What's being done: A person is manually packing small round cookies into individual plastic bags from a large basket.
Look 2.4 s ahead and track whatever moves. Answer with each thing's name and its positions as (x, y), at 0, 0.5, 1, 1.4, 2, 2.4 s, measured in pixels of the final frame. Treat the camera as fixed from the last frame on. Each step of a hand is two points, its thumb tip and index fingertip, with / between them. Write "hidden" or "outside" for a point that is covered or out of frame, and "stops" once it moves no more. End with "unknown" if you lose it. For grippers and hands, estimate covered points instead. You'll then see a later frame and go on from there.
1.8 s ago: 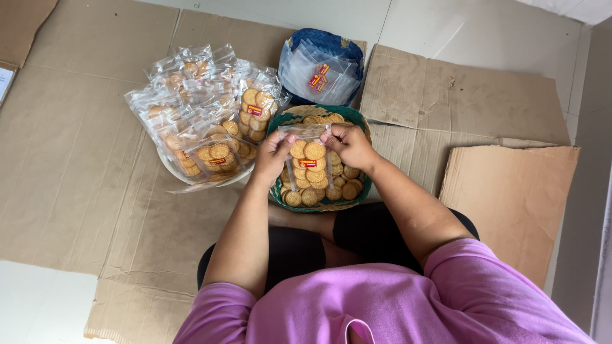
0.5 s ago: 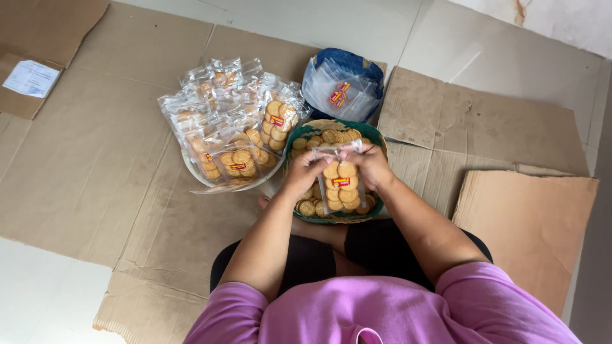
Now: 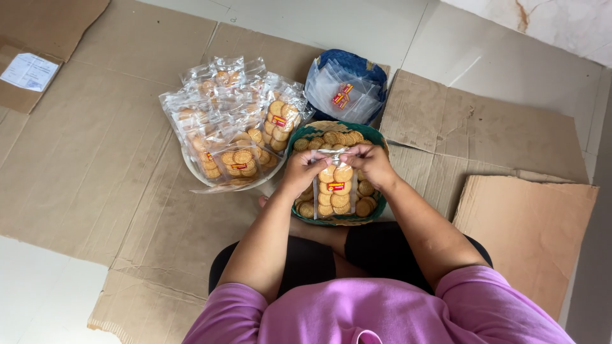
clear plastic bag full of cookies: (335, 184) (339, 187) (322, 149) (291, 98) stops
left hand: (331, 162)/(330, 160) (334, 167)/(328, 169) (296, 126)/(286, 118) (285, 191)/(288, 172) (245, 270)/(224, 237) (234, 271)/(220, 231)
right hand: (339, 160)/(343, 157) (342, 166)/(348, 162) (338, 164)/(340, 153) (301, 107)/(311, 98) (303, 136)/(304, 112) (427, 207)/(424, 188)

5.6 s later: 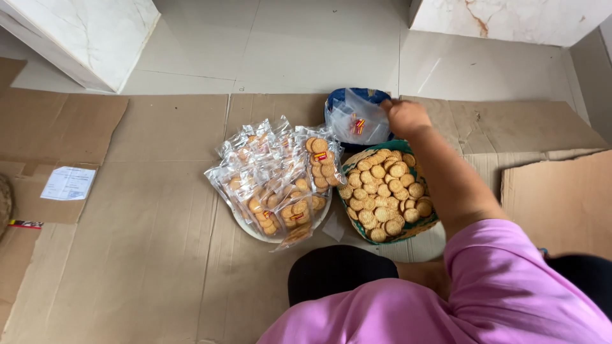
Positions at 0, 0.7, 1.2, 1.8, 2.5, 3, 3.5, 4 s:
clear zip bag with red and yellow label: (361, 119) (412, 167) (418, 197) (376, 252) (390, 255) (379, 260) (361, 254) (363, 256)
right hand: (393, 113)/(389, 112) (443, 155)/(431, 157) (445, 188)/(456, 151) (387, 238)/(391, 201) (399, 242)/(400, 209) outside unknown

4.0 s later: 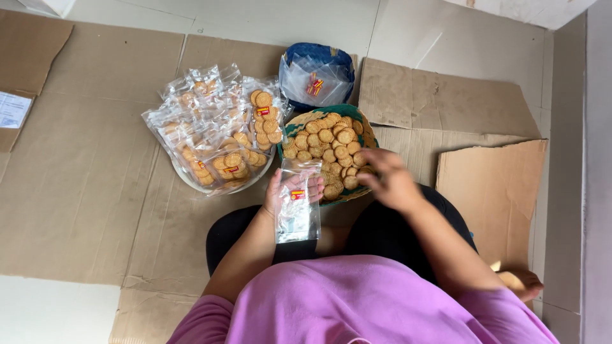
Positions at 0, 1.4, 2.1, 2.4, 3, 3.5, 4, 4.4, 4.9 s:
clear zip bag with red and yellow label: (297, 201) (292, 179) (302, 191) (303, 197) (311, 200) (302, 186) (288, 177) (296, 184) (297, 180)
small round cookie: hidden hidden (328, 142) (315, 171) (311, 184) (294, 177) (278, 170) (286, 173) (287, 171)
left hand: (273, 169)/(313, 170) (264, 166)/(291, 162) (280, 171)/(304, 172) (294, 182)/(308, 177) (312, 203)/(313, 188) (302, 184)/(300, 176) (286, 176)/(283, 171) (294, 182)/(290, 175) (296, 180)/(293, 173)
right hand: (366, 178)/(369, 155) (322, 176)/(319, 166) (326, 147)/(335, 137) (318, 167)/(318, 161) (315, 183)/(313, 175) (321, 158)/(317, 145) (333, 206)/(335, 200) (322, 184)/(317, 177) (330, 180)/(326, 177)

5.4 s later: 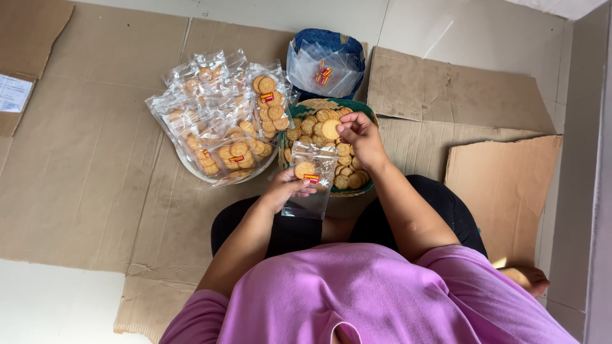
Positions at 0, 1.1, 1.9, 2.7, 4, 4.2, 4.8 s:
clear zip bag with red and yellow label: (310, 181) (312, 186) (312, 164) (299, 165) (310, 152) (310, 151) (308, 163)
small round cookie: (304, 170) (306, 174) (311, 155) (289, 159) (294, 151) (294, 153) (293, 159)
small round cookie: (331, 129) (323, 178) (313, 169) (301, 168) (303, 163) (305, 163) (300, 173)
left hand: (308, 183)/(308, 173) (309, 182)/(309, 174) (294, 167)/(297, 159) (292, 166)/(288, 169) (289, 161)/(286, 155) (293, 163)/(289, 159) (296, 164)/(293, 164)
right hand: (338, 127)/(342, 119) (325, 175)/(321, 169) (336, 170)/(327, 164) (313, 172)/(301, 152) (327, 148)/(332, 142) (330, 141)/(336, 134) (320, 170)/(325, 163)

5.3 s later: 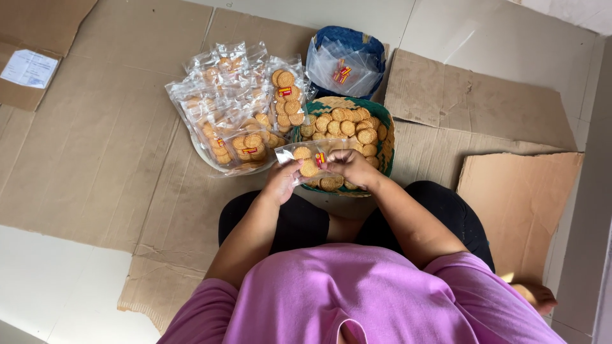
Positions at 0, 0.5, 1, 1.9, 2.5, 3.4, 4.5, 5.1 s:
small round cookie: (302, 154) (301, 155) (295, 156) (285, 156) (289, 159) (281, 156) (286, 159) (288, 163)
small round cookie: (310, 167) (310, 167) (307, 167) (297, 171) (300, 174) (292, 170) (296, 174) (299, 178)
left hand: (306, 160)/(301, 161) (305, 161)/(301, 159) (301, 158)/(300, 158) (299, 157)/(301, 149) (302, 161)/(304, 150) (291, 158)/(291, 143) (301, 161)/(299, 148) (308, 166)/(302, 152)
right hand: (320, 171)/(323, 170) (324, 172)/(330, 174) (318, 182)/(315, 163) (309, 180)/(312, 172) (336, 166)/(337, 165) (346, 160)/(344, 156) (324, 172)/(322, 154) (312, 165)/(317, 155)

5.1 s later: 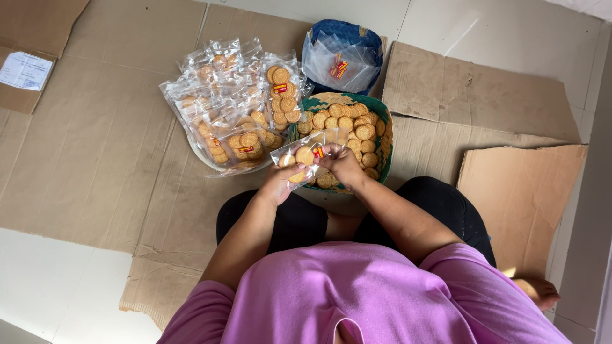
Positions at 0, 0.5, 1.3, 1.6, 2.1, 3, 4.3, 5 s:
clear zip bag with red and yellow label: (311, 156) (310, 155) (306, 155) (296, 143) (298, 144) (301, 146) (311, 156) (311, 160)
small round cookie: (286, 161) (285, 160) (281, 160) (270, 155) (272, 156) (275, 156) (283, 159) (283, 161)
small round cookie: (297, 175) (296, 174) (293, 173) (283, 168) (285, 169) (286, 169) (293, 174) (292, 175)
small round cookie: (304, 156) (301, 154) (297, 154) (283, 146) (285, 147) (288, 148) (300, 154) (300, 154)
small round cookie: hidden hidden hidden hidden hidden (350, 123) (324, 155) (309, 166)
left hand: (306, 163)/(300, 149) (302, 161)/(299, 158) (297, 155)/(298, 157) (281, 147)/(286, 149) (279, 147)/(288, 149) (285, 150)/(287, 151) (298, 158)/(297, 158) (299, 159)/(297, 156)
right hand: (310, 162)/(315, 152) (314, 165)/(313, 154) (317, 162)/(309, 147) (346, 123)/(346, 123) (338, 166)/(336, 164) (354, 122)/(361, 110) (330, 160)/(328, 147) (329, 166)/(324, 156)

